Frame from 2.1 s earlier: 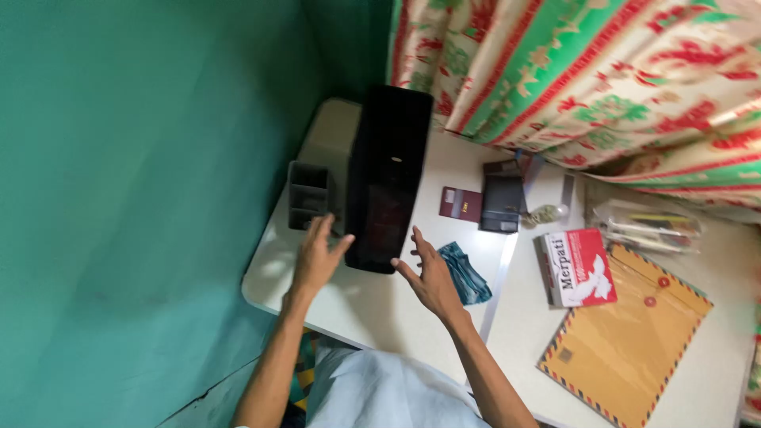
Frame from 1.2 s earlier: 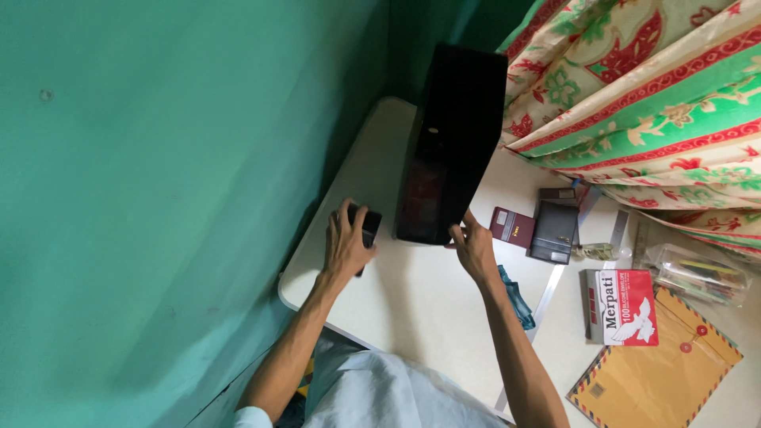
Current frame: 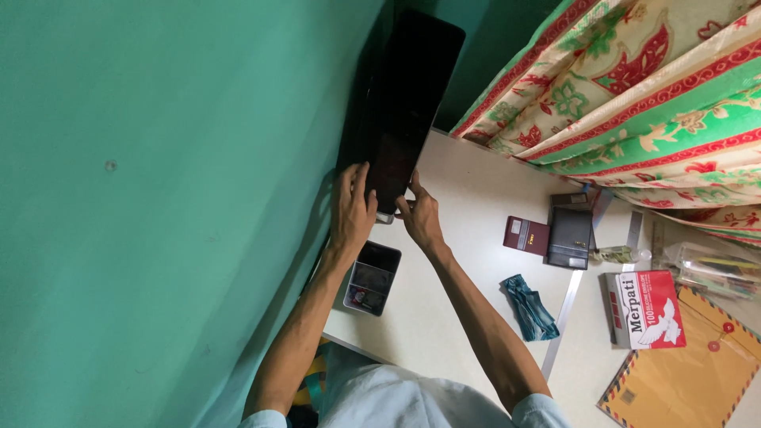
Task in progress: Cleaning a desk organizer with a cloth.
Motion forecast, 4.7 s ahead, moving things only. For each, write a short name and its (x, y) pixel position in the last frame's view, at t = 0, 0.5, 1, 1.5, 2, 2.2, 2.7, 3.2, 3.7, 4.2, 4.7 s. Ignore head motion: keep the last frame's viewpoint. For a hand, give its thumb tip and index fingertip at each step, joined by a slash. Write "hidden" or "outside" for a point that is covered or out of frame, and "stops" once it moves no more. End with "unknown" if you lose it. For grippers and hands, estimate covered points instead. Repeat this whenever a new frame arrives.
black magazine file holder: (407, 117) (396, 110) (391, 110) (396, 109) (399, 112) (398, 111) (398, 114) (417, 141) stops
gray three-compartment desk organizer: (372, 278) (372, 278) (372, 278) (372, 278) (372, 278) (372, 278) (372, 278) (387, 286) (506, 322) (536, 325) (526, 319)
left hand: (373, 190)/(363, 162) (371, 201)/(367, 184) (368, 201)/(365, 186) (369, 202)/(371, 197) (371, 202)/(373, 199) (372, 203)/(374, 198) (368, 207)/(372, 203) (378, 261)/(372, 257) (491, 299)/(483, 296) (517, 313)/(504, 292) (505, 312)/(498, 294)
right hand: (398, 193)/(416, 169) (394, 191)/(411, 166) (390, 193)/(411, 165) (395, 192)/(412, 165) (399, 192)/(411, 165) (399, 190)/(412, 160) (396, 192)/(417, 166) (418, 275)/(416, 264) (526, 309)/(522, 293) (557, 336)/(576, 312) (554, 349)/(575, 327)

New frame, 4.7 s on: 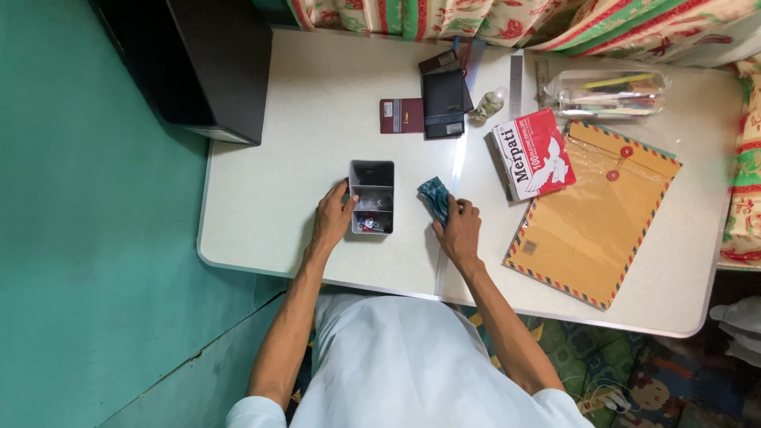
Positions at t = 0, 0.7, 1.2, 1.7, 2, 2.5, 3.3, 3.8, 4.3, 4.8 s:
gray three-compartment desk organizer: (372, 197) (358, 191) (350, 190) (354, 191) (344, 189) (345, 187) (353, 183) (347, 184) stops
teal cloth: (436, 201) (384, 174) (376, 176) (405, 177) (382, 181) (379, 185) (393, 180) (369, 179) (383, 182) (379, 182)
left hand: (357, 197)/(350, 182) (345, 193)/(323, 159) (337, 196)/(317, 156) (337, 197)/(319, 157) (335, 186)/(318, 150) (363, 178)/(331, 145) (355, 176)/(327, 147) stops
right hand: (436, 223)/(450, 194) (381, 176)/(381, 172) (363, 180)/(367, 173) (390, 174)/(392, 176) (370, 182)/(372, 155) (371, 182)/(369, 158) (385, 177)/(384, 155) (362, 186)/(356, 160) (377, 186)/(370, 157) (373, 184)/(368, 158)

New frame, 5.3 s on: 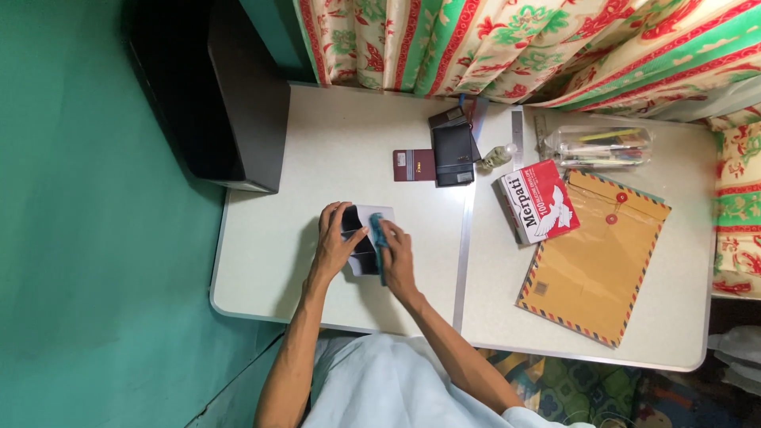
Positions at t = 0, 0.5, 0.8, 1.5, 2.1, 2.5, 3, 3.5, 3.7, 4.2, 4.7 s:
gray three-compartment desk organizer: (366, 239) (367, 240) (369, 238) (367, 234) (364, 238) (366, 235) (365, 233) (361, 227) (357, 225) stops
teal cloth: (379, 240) (395, 243) (398, 242) (393, 237) (383, 224) (389, 228) (379, 227) (381, 218) (374, 216) (381, 215) (382, 213)
left hand: (366, 230)/(349, 203) (366, 229)/(349, 204) (365, 229)/(348, 203) (365, 227)/(347, 202) (367, 227)/(347, 201) (368, 227)/(349, 200) (369, 223)/(352, 196) (369, 218)/(353, 189) (368, 218)/(354, 187) stops
right hand: (384, 247)/(380, 220) (398, 243)/(397, 225) (402, 246)/(401, 223) (397, 234)/(395, 214) (387, 225)/(383, 202) (392, 223)/(388, 207) (383, 224)/(379, 199) (386, 215)/(381, 191) (380, 212)/(376, 186) (386, 210)/(385, 188) (386, 207)/(386, 186)

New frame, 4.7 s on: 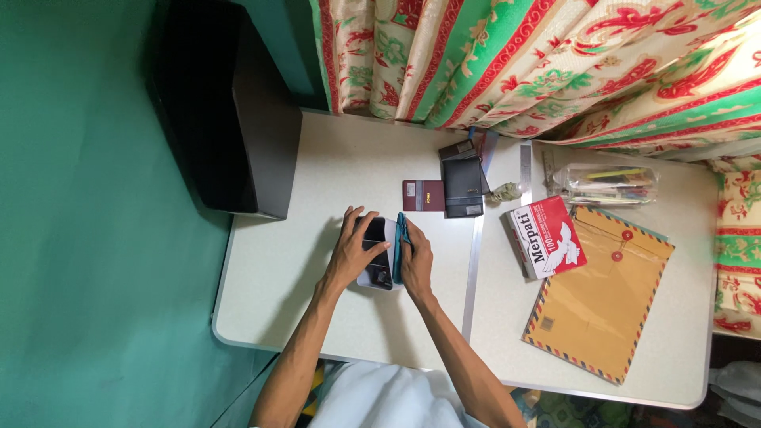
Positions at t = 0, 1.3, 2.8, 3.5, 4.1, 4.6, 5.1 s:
gray three-compartment desk organizer: (377, 252) (394, 248) (394, 248) (393, 246) (397, 243) (400, 246) (403, 249)
teal cloth: (401, 245) (413, 253) (416, 242) (414, 241) (418, 237) (420, 246) (425, 242)
left hand: (390, 246)/(377, 214) (405, 240)/(390, 209) (411, 242)/(397, 210) (410, 240)/(397, 208) (412, 239)/(399, 208) (417, 232)/(405, 207) (422, 235)/(408, 211)
right hand: (405, 239)/(405, 218) (418, 244)/(417, 224) (420, 232)/(420, 214) (419, 232)/(419, 213) (422, 227)/(423, 208) (422, 234)/(423, 219) (429, 233)/(427, 217)

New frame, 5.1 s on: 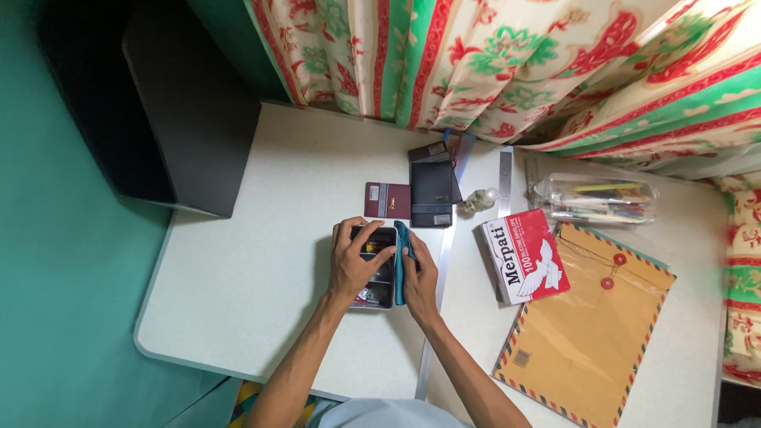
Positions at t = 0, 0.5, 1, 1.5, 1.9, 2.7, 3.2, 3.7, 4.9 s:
gray three-compartment desk organizer: (372, 267) (373, 273) (375, 283) (375, 287) (378, 283) (378, 286) (379, 288) (380, 280) (380, 282)
teal cloth: (401, 260) (401, 265) (402, 275) (403, 279) (406, 275) (405, 283) (408, 272) stops
left hand: (396, 252)/(380, 223) (397, 257)/(380, 230) (397, 263)/(378, 236) (397, 269)/(381, 242) (399, 267)/(381, 242) (382, 258)/(380, 240) (379, 262)/(370, 240) (373, 258)/(360, 234) (368, 254)/(368, 236)
right hand: (406, 250)/(405, 231) (402, 255)/(403, 236) (405, 266)/(405, 246) (405, 270)/(406, 251) (406, 265)/(408, 245) (408, 273)/(408, 253) (408, 268)/(411, 248) (411, 266)/(413, 247) (413, 271)/(419, 250)

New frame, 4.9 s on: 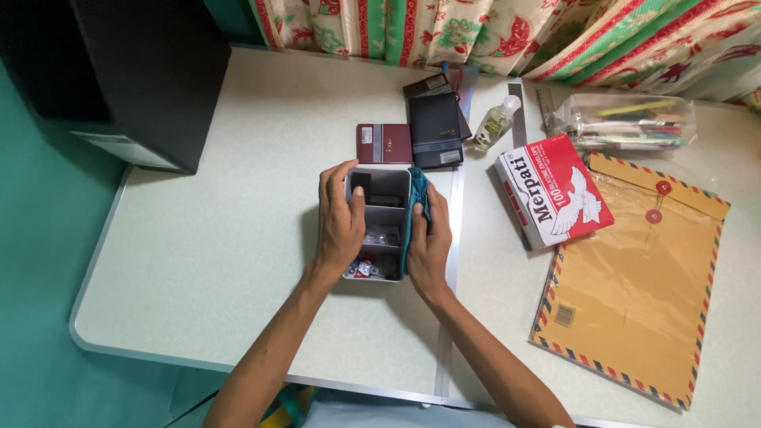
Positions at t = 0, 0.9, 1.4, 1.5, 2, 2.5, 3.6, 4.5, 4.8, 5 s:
teal cloth: (415, 216) (413, 219) (411, 226) (414, 222) (415, 218) (414, 223) (413, 234) (415, 235) stops
left hand: (359, 188)/(356, 161) (357, 187)/(351, 160) (360, 186)/(353, 160) (366, 189)/(353, 159) (372, 190)/(354, 159) (375, 188)/(361, 157) (382, 194)/(357, 153) (349, 278)/(351, 180) (354, 267)/(346, 180) (355, 264)/(346, 180)
right hand: (418, 206)/(424, 182) (416, 207)/(417, 183) (413, 213)/(415, 190) (415, 212)/(416, 187) (417, 203)/(417, 181) (416, 211)/(419, 190) (411, 217)/(414, 195) (419, 228)/(423, 199) (421, 220)/(421, 200) (422, 218)/(418, 201)

